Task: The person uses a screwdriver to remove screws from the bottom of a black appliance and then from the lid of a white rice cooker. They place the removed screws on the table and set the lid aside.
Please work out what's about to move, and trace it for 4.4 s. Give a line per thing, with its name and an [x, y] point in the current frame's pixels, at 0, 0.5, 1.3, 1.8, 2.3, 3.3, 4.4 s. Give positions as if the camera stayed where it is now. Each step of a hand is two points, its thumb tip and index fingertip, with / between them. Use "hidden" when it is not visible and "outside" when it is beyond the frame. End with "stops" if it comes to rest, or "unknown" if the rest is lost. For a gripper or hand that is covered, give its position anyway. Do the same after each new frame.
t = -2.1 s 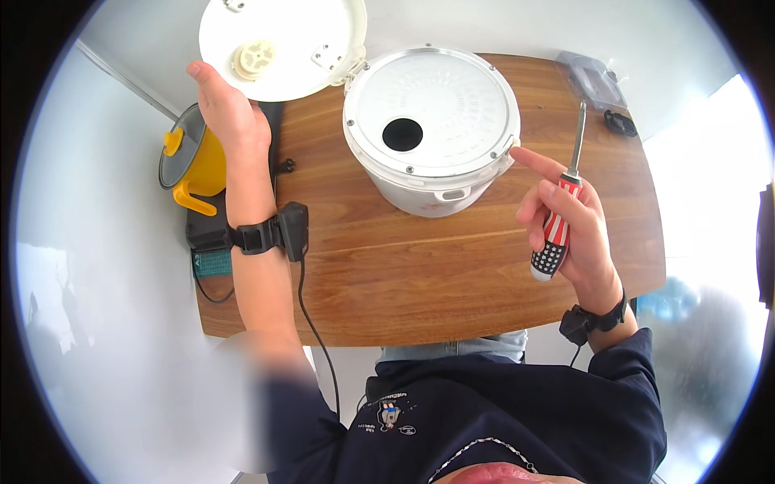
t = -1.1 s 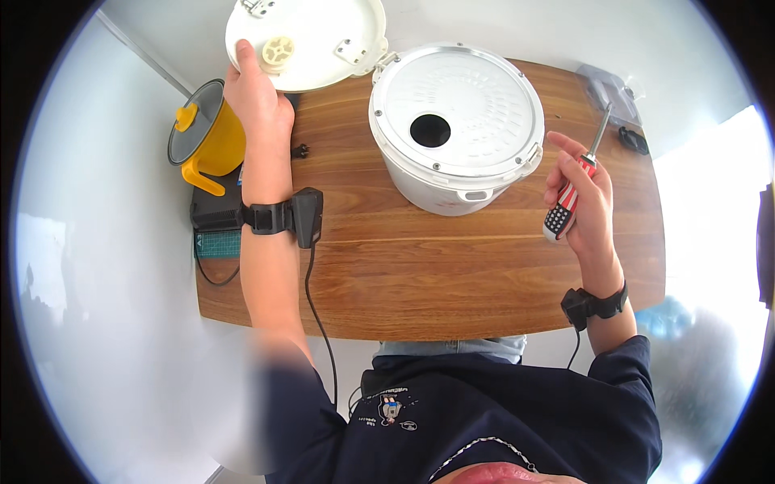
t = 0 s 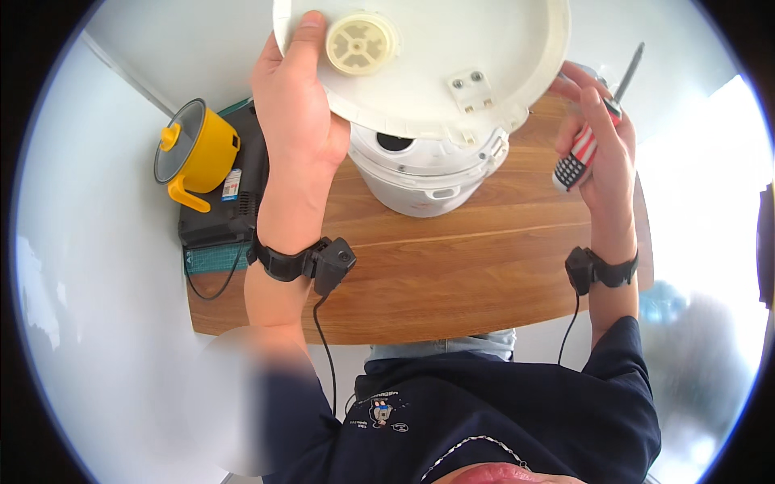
white round rice cooker lid: [421, 30] [510, 80] [557, 100] [493, 163] [480, 179] [471, 180] [467, 177]
white rice cooker body: [424, 167] [424, 167] [407, 92] [382, 72] [381, 129] stops
stars-and-stripes screwdriver: [595, 131] [597, 156] [599, 179] [556, 211] [542, 220] [567, 167] [564, 163]
small metal screw: [476, 76] [555, 128] [568, 142] [512, 194] [496, 209] [487, 202] [488, 201]
small metal screw: [458, 83] [536, 127] [559, 140] [500, 200] [486, 217] [477, 212] [473, 209]
left hand: [305, 21]/[315, 9] [375, 34]/[394, 11] [456, 142]/[459, 100] [413, 107]/[410, 73] [422, 148]/[420, 152] [419, 153]/[425, 157] [409, 150]/[419, 150]
right hand: [588, 90]/[561, 72] [588, 116]/[577, 114] [598, 148]/[593, 149] [543, 185]/[538, 186] [528, 198]/[523, 201] [555, 178]/[560, 135] [573, 134]/[611, 85]

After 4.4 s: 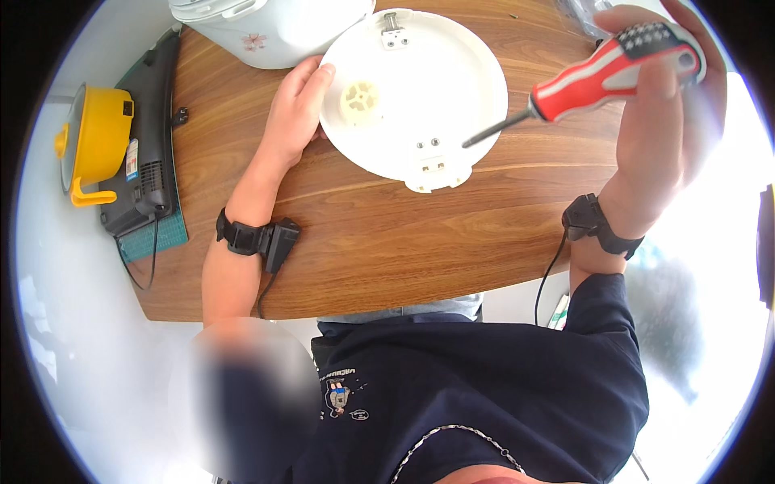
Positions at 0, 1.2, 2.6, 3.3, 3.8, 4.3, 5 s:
stars-and-stripes screwdriver: [584, 87] [482, 94] [475, 95] [458, 132] [449, 128] [445, 140] [459, 128]
small metal screw: [435, 142] [427, 140] [420, 139] [412, 145] [415, 143] [407, 142] [418, 138]

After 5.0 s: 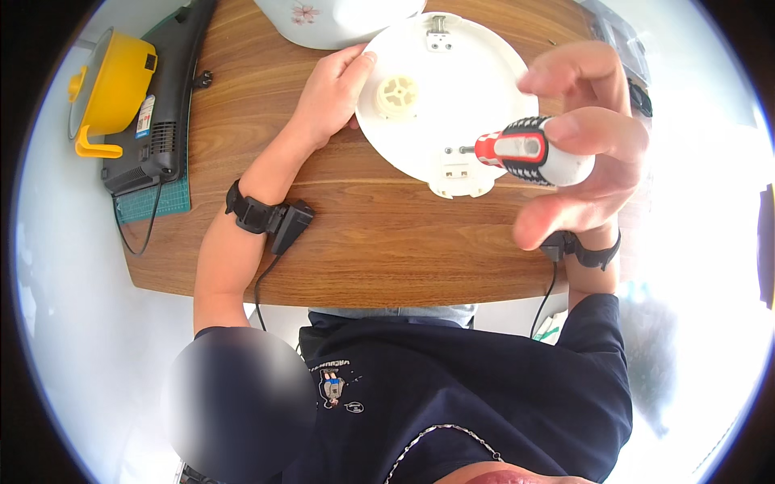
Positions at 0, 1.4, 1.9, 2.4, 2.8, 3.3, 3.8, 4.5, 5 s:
stars-and-stripes screwdriver: [509, 149] [502, 144] [497, 136] [498, 138] [497, 142] [505, 139] [510, 141] [510, 132] [510, 132]
right hand: [522, 227]/[544, 127] [539, 220]/[557, 130] [556, 192]/[562, 114] [520, 172]/[535, 135] [506, 167]/[533, 136] [505, 180]/[528, 128] [517, 163]/[540, 116] [507, 172]/[548, 107] [538, 150]/[544, 103]

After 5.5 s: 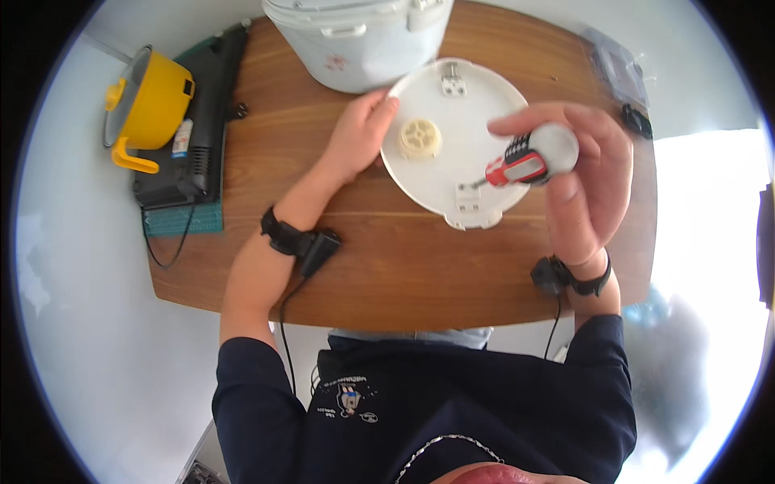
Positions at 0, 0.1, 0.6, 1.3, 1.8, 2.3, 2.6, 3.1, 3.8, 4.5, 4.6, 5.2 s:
stars-and-stripes screwdriver: [511, 167] [520, 165] [514, 172] [520, 166] [522, 161] [529, 162] [545, 143] [556, 113] [615, 82] [606, 83] stops
small metal screw: [475, 185] [477, 186] [477, 186] [476, 185] [481, 186] [478, 178] [483, 166] [510, 133] [558, 86] [556, 85] [555, 85] [523, 80]
right hand: [561, 185]/[557, 115] [567, 187]/[557, 112] [531, 196]/[554, 104] [546, 204]/[566, 104] [509, 189]/[551, 81] [568, 190]/[632, 45] [590, 154]/[619, 51] [583, 113]/[604, 41] [649, 81]/[670, 62] [626, 80]/[643, 74] [628, 81]/[645, 75] [634, 82]/[650, 79]

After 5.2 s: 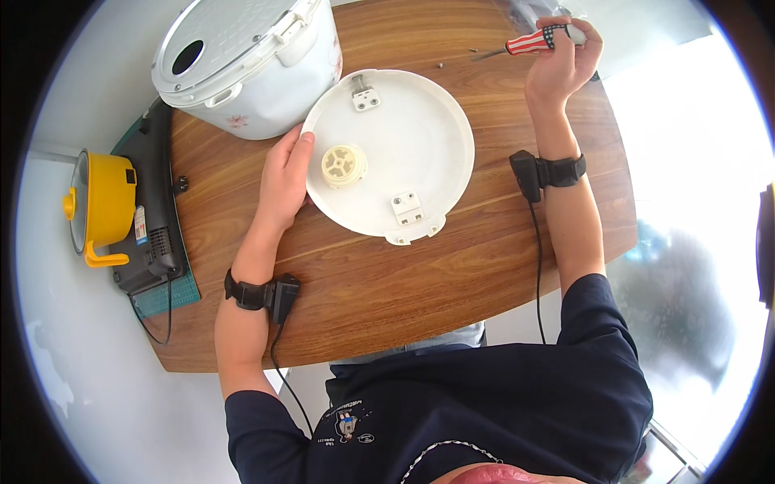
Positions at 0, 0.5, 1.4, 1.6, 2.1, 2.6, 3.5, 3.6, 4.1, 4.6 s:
stars-and-stripes screwdriver: [530, 42] [489, 78] [384, 214] [384, 226] [389, 212] [390, 216] [389, 220] [390, 216] [390, 212] [373, 206]
right hand: [557, 31]/[573, 22] [563, 37]/[558, 5] [434, 255]/[403, 197] [422, 294]/[379, 226] [417, 271]/[388, 193] [412, 269]/[379, 179] [425, 272]/[392, 206] [421, 277]/[391, 207] [439, 257]/[409, 174] [430, 253]/[394, 180]

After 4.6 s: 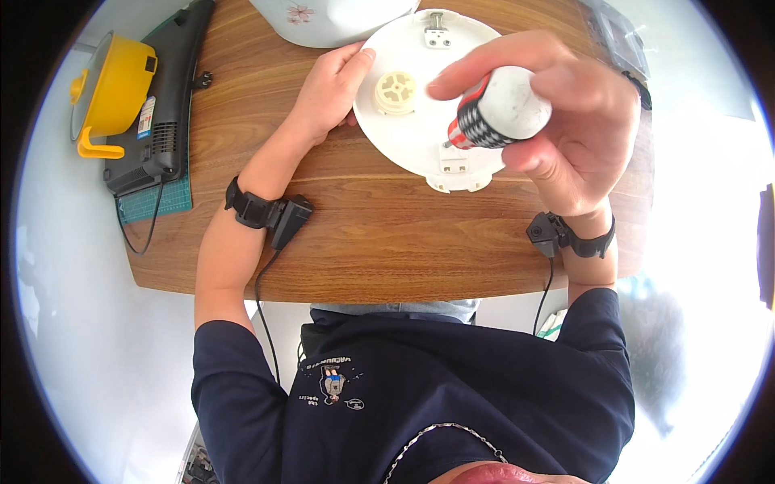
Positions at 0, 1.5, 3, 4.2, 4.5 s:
stars-and-stripes screwdriver: [477, 121] [482, 130] [510, 134] [552, 132] [548, 129]
right hand: [518, 195]/[520, 99] [514, 191]/[500, 103] [614, 184]/[621, 48] [454, 151]/[466, 143] [461, 147]/[463, 143]

